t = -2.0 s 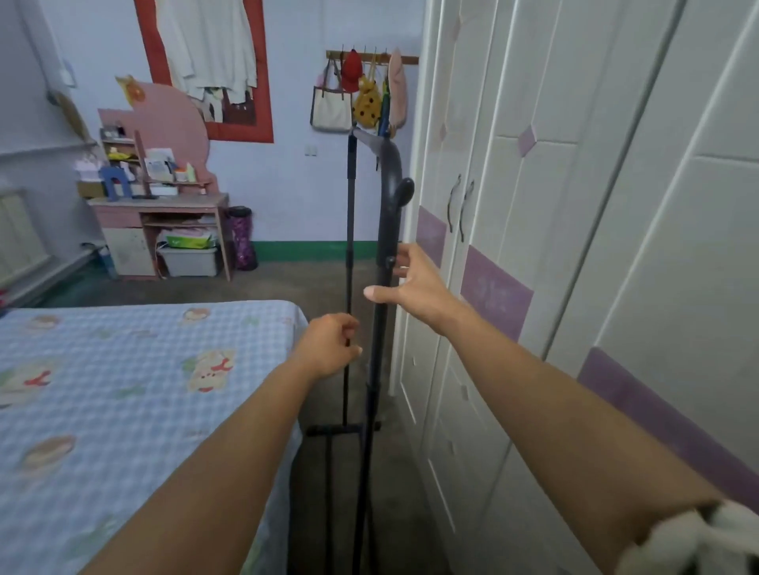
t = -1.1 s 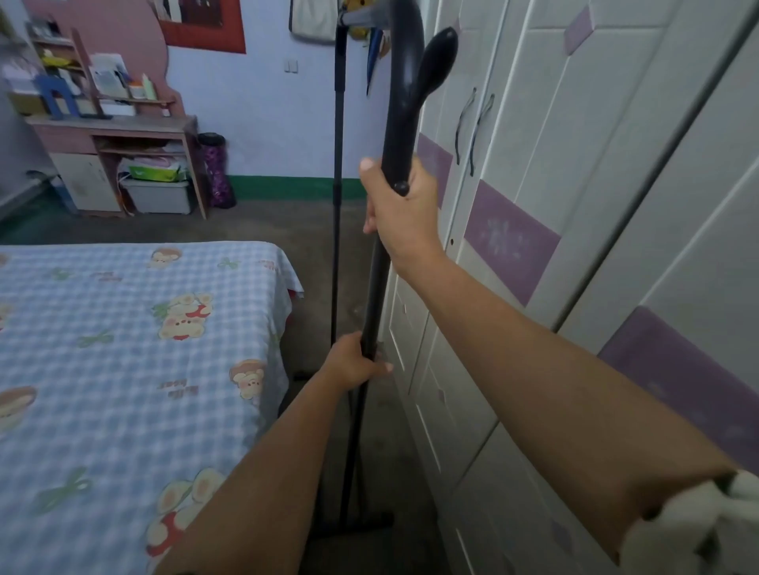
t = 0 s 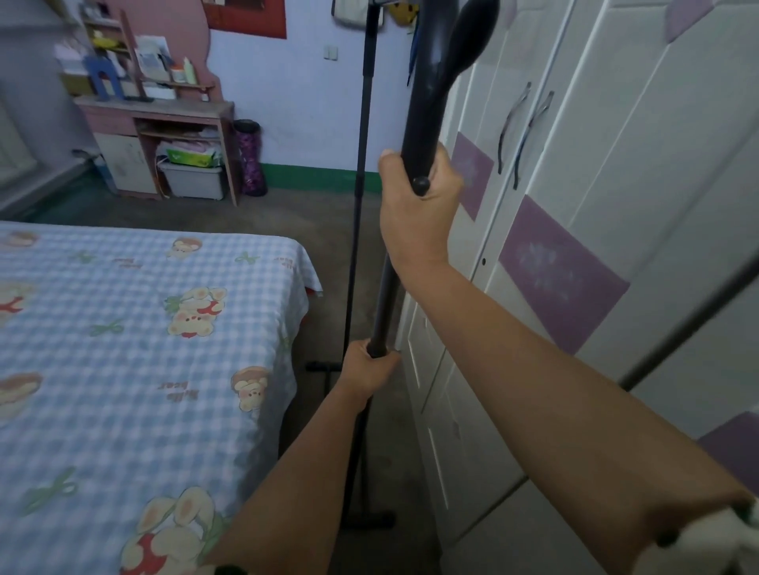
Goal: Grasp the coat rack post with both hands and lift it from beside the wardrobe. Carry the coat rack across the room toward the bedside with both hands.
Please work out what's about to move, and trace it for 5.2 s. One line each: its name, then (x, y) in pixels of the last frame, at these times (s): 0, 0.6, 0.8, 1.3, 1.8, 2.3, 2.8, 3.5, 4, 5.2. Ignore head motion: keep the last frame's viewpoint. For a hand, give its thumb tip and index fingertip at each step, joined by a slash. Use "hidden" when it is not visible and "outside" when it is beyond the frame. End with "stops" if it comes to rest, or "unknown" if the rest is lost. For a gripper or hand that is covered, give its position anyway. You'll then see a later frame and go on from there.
black metal coat rack: (384, 311) (386, 257) (381, 237) (369, 201) (373, 166) (370, 142) (355, 122) (348, 103) (336, 92) (299, 78)
left hand: (396, 357)/(388, 363) (395, 311)/(389, 312) (391, 294)/(384, 293) (381, 258)/(376, 256) (381, 218)/(377, 217) (377, 192)/(373, 188) (364, 168)/(360, 165) (353, 144)/(350, 141) (341, 131)/(337, 129) (298, 112)/(298, 110)
right hand: (388, 152)/(396, 169) (387, 127)/(393, 136) (384, 117)/(391, 125) (369, 97)/(376, 105) (372, 82)/(377, 87) (367, 73)/(373, 74) (352, 63)/(357, 65) (342, 52)/(346, 53) (328, 46)/(333, 46) (283, 34)/(288, 37)

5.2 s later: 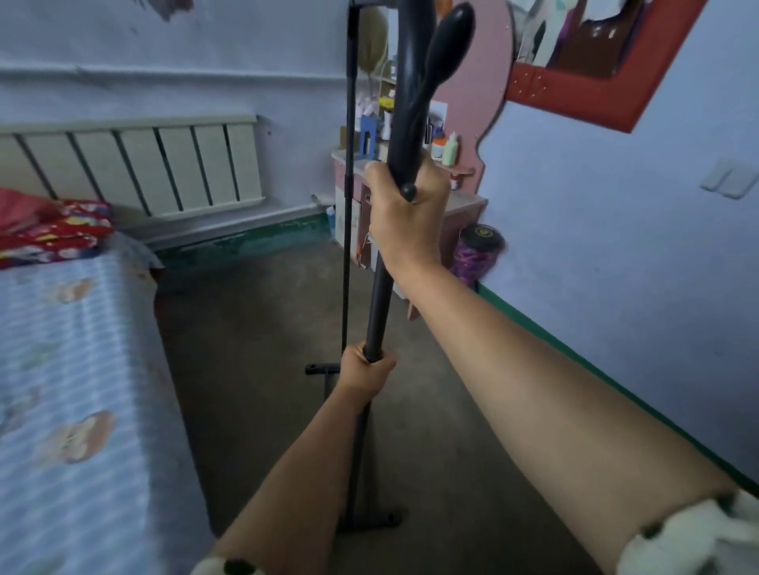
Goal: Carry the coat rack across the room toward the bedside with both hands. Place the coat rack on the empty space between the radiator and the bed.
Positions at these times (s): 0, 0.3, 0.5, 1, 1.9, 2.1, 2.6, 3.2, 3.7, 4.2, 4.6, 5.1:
black metal coat rack: (378, 318) (377, 294) (367, 272) (341, 223) (313, 171) (298, 161) (271, 142) (275, 122) (286, 111) (291, 99) (299, 91) (304, 91)
left hand: (389, 360)/(381, 364) (384, 339)/(379, 341) (375, 317)/(371, 318) (351, 271)/(346, 270) (319, 214)/(319, 213) (306, 203)/(305, 202) (281, 183)/(279, 181) (282, 158)/(281, 156) (292, 148)/(291, 144) (296, 134)/(295, 130) (302, 123)/(303, 119) (306, 121)/(306, 119)
right hand: (373, 171)/(380, 184) (368, 154)/(382, 163) (357, 140)/(369, 147) (326, 111)/(339, 113) (292, 82)/(305, 83) (274, 76)/(286, 78) (247, 63)/(256, 65) (253, 54)/(259, 54) (269, 50)/(275, 53) (277, 45)/(283, 45) (288, 43)/(294, 42) (299, 48)/(301, 46)

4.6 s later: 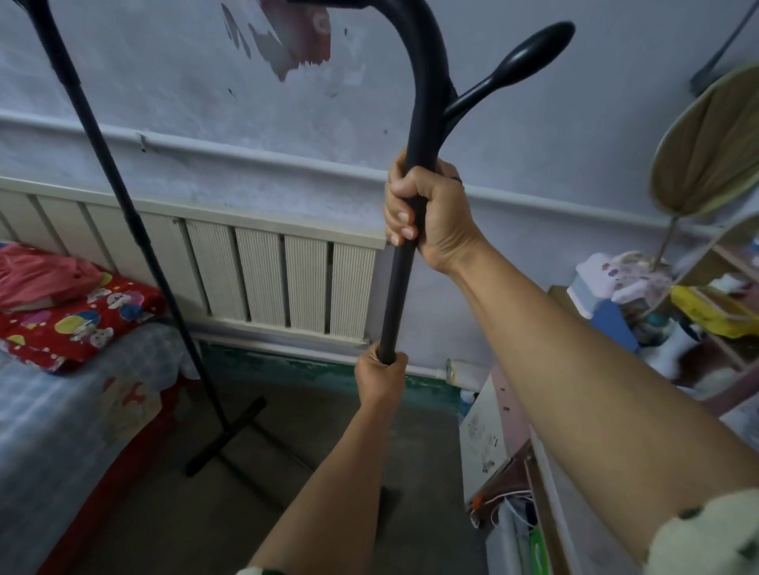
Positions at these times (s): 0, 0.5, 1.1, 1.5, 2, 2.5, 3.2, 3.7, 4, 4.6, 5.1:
black metal coat rack: (393, 315) (442, 289) (452, 269) (447, 281) (448, 270) (448, 250) (453, 237) stops
left hand: (399, 358)/(395, 362) (435, 330)/(434, 331) (448, 303)/(443, 308) (444, 325)/(435, 310) (444, 312)/(440, 294) (443, 289)/(439, 274) (448, 275)/(443, 263) (448, 267)/(443, 255) (448, 270)/(441, 259) (437, 247)/(428, 240) (315, 227)/(316, 238)
right hand: (388, 191)/(407, 196) (458, 193)/(465, 189) (466, 176)/(466, 175) (461, 186)/(456, 203) (461, 179)/(461, 195) (459, 166)/(459, 180) (463, 159)/(464, 172) (463, 152)/(463, 167) (462, 159)/(460, 168) (470, 181)/(477, 173) (310, 178)/(311, 181)

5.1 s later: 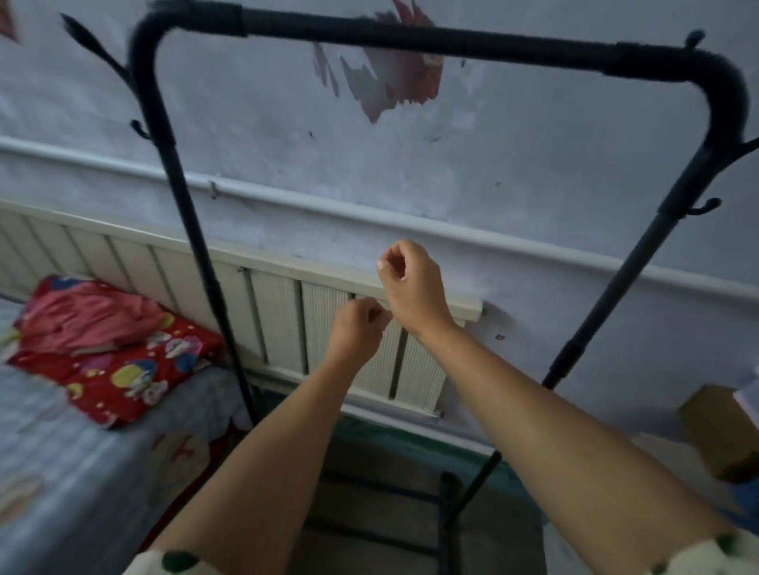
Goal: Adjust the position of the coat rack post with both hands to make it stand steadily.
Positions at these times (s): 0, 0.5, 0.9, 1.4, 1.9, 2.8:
black metal coat rack: (581, 338) (581, 338) (234, 288) (245, 283) (249, 280) (254, 280)
left hand: (382, 316)/(383, 332) (182, 286)/(181, 290) (200, 305)/(194, 290) (207, 297)/(206, 285) (209, 294)/(208, 284) (210, 292)/(210, 282)
right hand: (384, 262)/(386, 266) (161, 231)/(186, 212) (150, 229)/(171, 214) (165, 224)/(182, 210) (170, 223)/(184, 210) (171, 220)/(189, 208)

